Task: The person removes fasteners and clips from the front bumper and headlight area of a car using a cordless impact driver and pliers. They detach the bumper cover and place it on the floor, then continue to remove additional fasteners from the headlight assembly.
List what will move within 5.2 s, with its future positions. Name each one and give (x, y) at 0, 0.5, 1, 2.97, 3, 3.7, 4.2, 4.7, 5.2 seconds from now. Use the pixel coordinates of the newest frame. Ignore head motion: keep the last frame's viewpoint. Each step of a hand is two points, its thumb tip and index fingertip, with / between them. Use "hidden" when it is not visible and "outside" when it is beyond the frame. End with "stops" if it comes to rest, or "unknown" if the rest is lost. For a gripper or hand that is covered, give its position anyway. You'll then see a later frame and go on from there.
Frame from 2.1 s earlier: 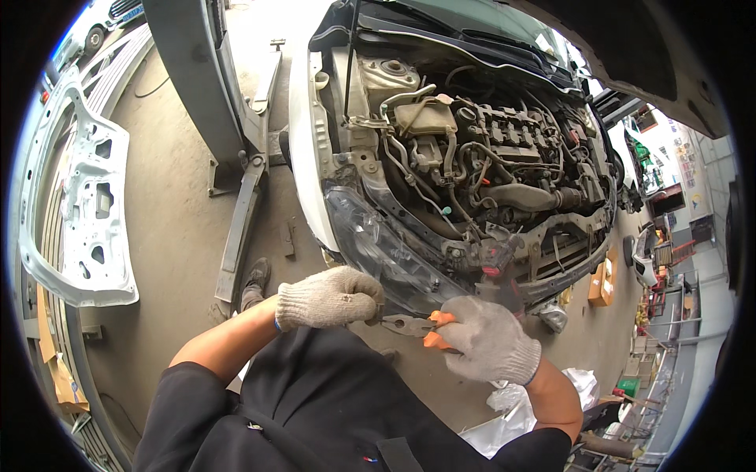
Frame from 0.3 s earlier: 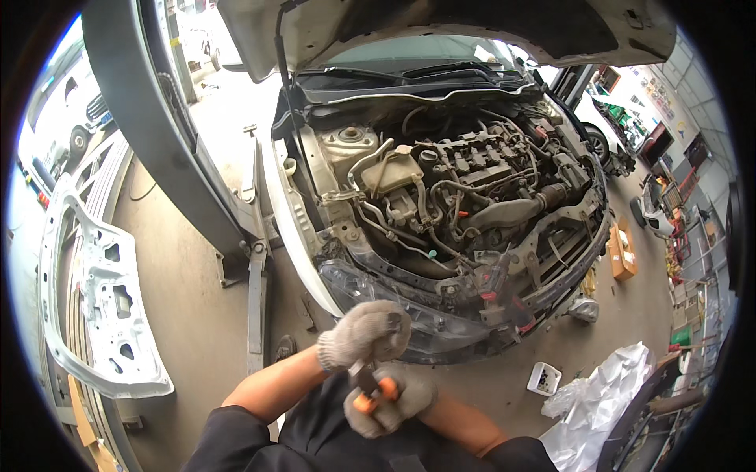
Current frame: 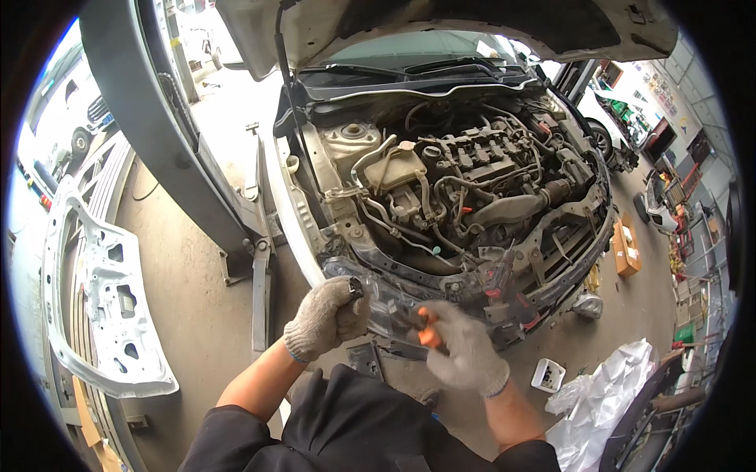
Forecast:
orange-handled pliers: (423, 328) (422, 315) (427, 323) (429, 352) (429, 352) (456, 314) (457, 324) (440, 296) (440, 323)
small black plastic bracket: (356, 289) (369, 307) (376, 317) (379, 333) (379, 333) (381, 300) (387, 300) (382, 282) (387, 317)
left hand: (355, 283)/(348, 311) (366, 305)/(363, 325) (370, 315)/(375, 336) (376, 340)/(372, 328) (375, 338)/(371, 328) (381, 280)/(370, 302) (382, 292)/(382, 289) (369, 280)/(369, 280) (379, 295)/(380, 321)
right hand: (435, 353)/(422, 338) (446, 333)/(443, 318) (446, 335)/(446, 323) (448, 370)/(441, 355) (447, 368)/(442, 353) (464, 333)/(470, 323) (479, 343)/(472, 332) (467, 317)/(465, 300) (466, 341)/(467, 330)

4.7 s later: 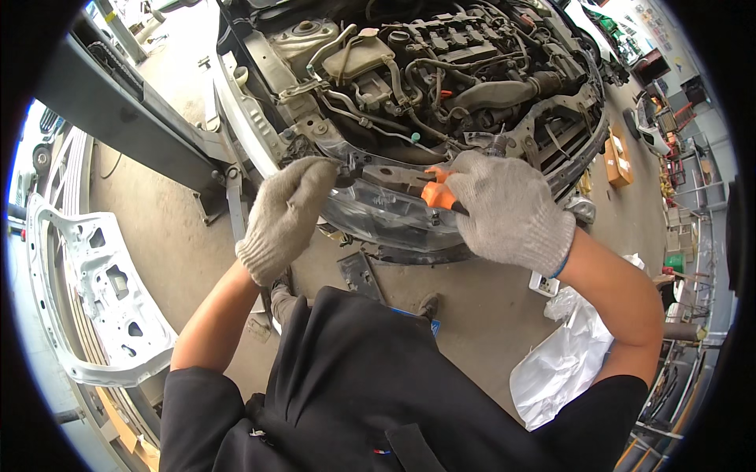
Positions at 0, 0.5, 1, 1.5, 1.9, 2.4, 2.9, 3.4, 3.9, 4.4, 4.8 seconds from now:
orange-handled pliers: (425, 186) (429, 219) (466, 279) (479, 306) (543, 237) (537, 169) (541, 171) stops
small black plastic bracket: (347, 172) (357, 215) (345, 245) (366, 246) (357, 257) (309, 264) (308, 261) (294, 275) (281, 287) (270, 299) (283, 277)
left hand: (329, 171)/(333, 173) (342, 186)/(350, 222) (344, 254)/(352, 270) (360, 259)/(366, 268) (351, 258)/(357, 267) (306, 270)/(315, 270) (304, 268)/(312, 269) (344, 312)/(345, 299) (312, 316)/(311, 325) (270, 283)/(268, 300) (287, 262)/(285, 282)
right hand: (462, 207)/(457, 187) (465, 239)/(464, 224) (462, 297)/(459, 294) (472, 319)/(471, 319) (538, 245)/(541, 249) (538, 179)/(546, 165) (551, 186)/(555, 181) (354, 303)/(353, 301) (320, 322)/(320, 291) (369, 310)/(372, 310) (413, 301)/(418, 301)

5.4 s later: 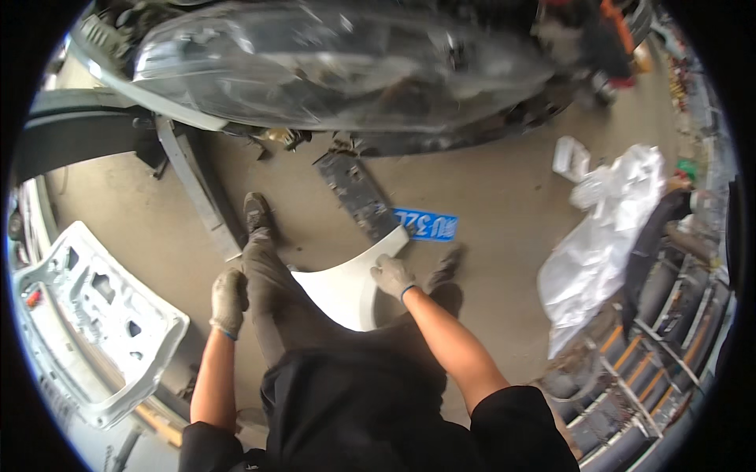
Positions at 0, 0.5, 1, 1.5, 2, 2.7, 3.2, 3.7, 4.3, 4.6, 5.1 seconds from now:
small black plastic clip: hidden hidden hidden hidden hidden (538, 188) (538, 188) (538, 188) (538, 188) (534, 188) (582, 189)
left hand: (240, 275)/(244, 286) (242, 260)/(236, 261) (229, 262)/(226, 264) (260, 253)/(256, 256) (394, 306)/(394, 320) (408, 324)/(398, 348) (407, 299)/(394, 325) (439, 36)/(410, 50) (246, 11)/(212, 10) unknown
right hand: (374, 268)/(382, 267) (301, 257)/(300, 259) (289, 244)/(288, 245) (370, 220)/(362, 217) (508, 392)/(502, 392) (506, 343)/(499, 331) (452, 309)/(438, 303) (501, 272)/(492, 272) (527, 206)/(529, 209) (526, 191)/(530, 192) (566, 194)/(568, 188)

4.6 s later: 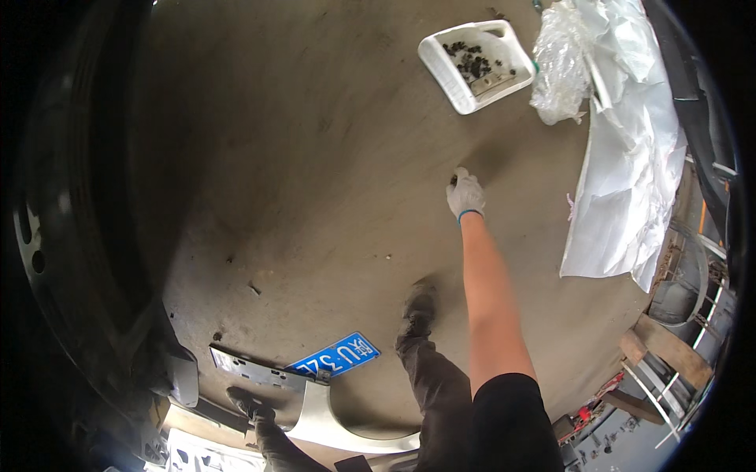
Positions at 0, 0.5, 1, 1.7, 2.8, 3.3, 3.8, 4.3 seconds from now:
small black plastic clip: (454, 179) (307, 461) hidden hidden hidden hidden hidden hidden
right hand: (452, 185)/(461, 175) (346, 405)/(334, 396) unknown

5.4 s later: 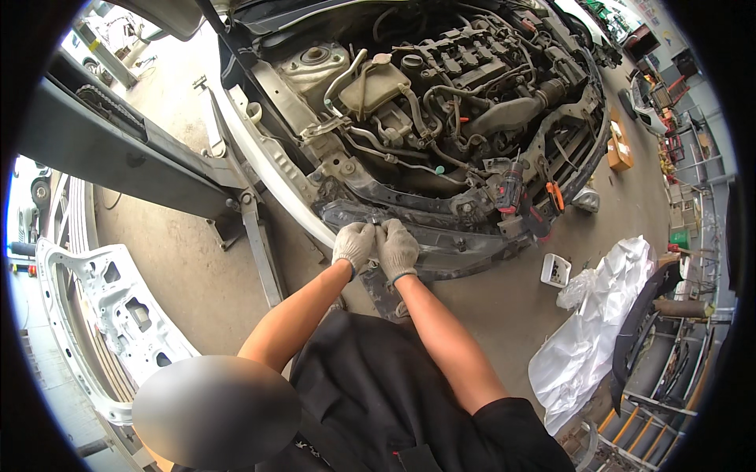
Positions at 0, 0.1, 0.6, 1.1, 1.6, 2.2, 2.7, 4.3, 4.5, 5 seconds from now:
red and black cordless driver: (515, 196) (515, 196) (515, 196) (515, 196) (515, 196) (515, 196) (515, 196) (443, 282) (413, 296) (404, 304)
small black plastic clip: (377, 223) (377, 226) (377, 257) hidden hidden hidden hidden hidden hidden hidden
left hand: (370, 226)/(371, 234) (369, 226)/(371, 233) (367, 250)/(378, 253) (353, 274)/(371, 259) (344, 264)/(378, 272) (363, 303)/(390, 293) (386, 297)/(407, 280) (372, 242)/(370, 251) (374, 239)/(371, 248) (380, 241)/(380, 246)
right hand: (377, 228)/(385, 229) (378, 232)/(386, 230) (383, 259)/(385, 253) (376, 288)/(379, 272) (358, 301)/(359, 287) (366, 313)/(373, 306) (391, 294)/(394, 287) (438, 288)/(452, 259) (419, 302)/(427, 267) (415, 305)/(418, 279)

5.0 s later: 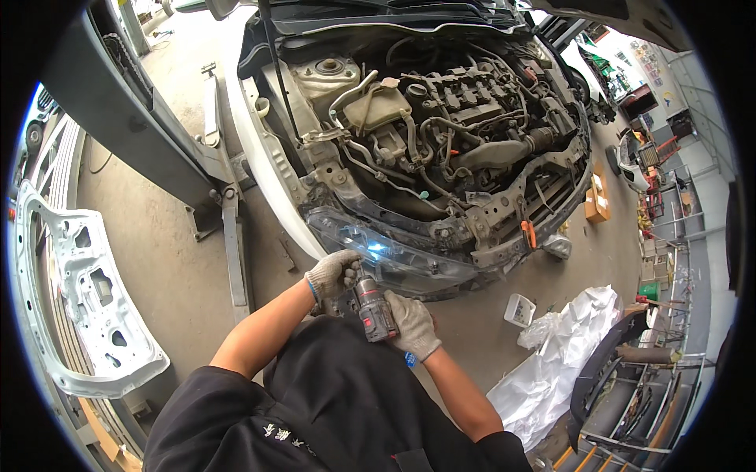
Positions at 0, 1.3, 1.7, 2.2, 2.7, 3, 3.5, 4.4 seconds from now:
red and black cordless driver: (374, 314) (368, 295) (367, 296) (364, 296) (365, 295) stops
left hand: (357, 253)/(357, 258) (356, 243)/(359, 245) (356, 242)/(359, 245) (356, 243)/(359, 244) (358, 244)/(360, 246) (357, 245)/(359, 249) (349, 243)/(344, 244) (350, 244)/(344, 244)
right hand: (383, 318)/(390, 293) (374, 302)/(381, 273) (375, 303)/(380, 273) (380, 297)/(377, 271) (382, 292)/(379, 272) (385, 291)/(382, 270) (384, 292)/(381, 272) (378, 295)/(378, 276)

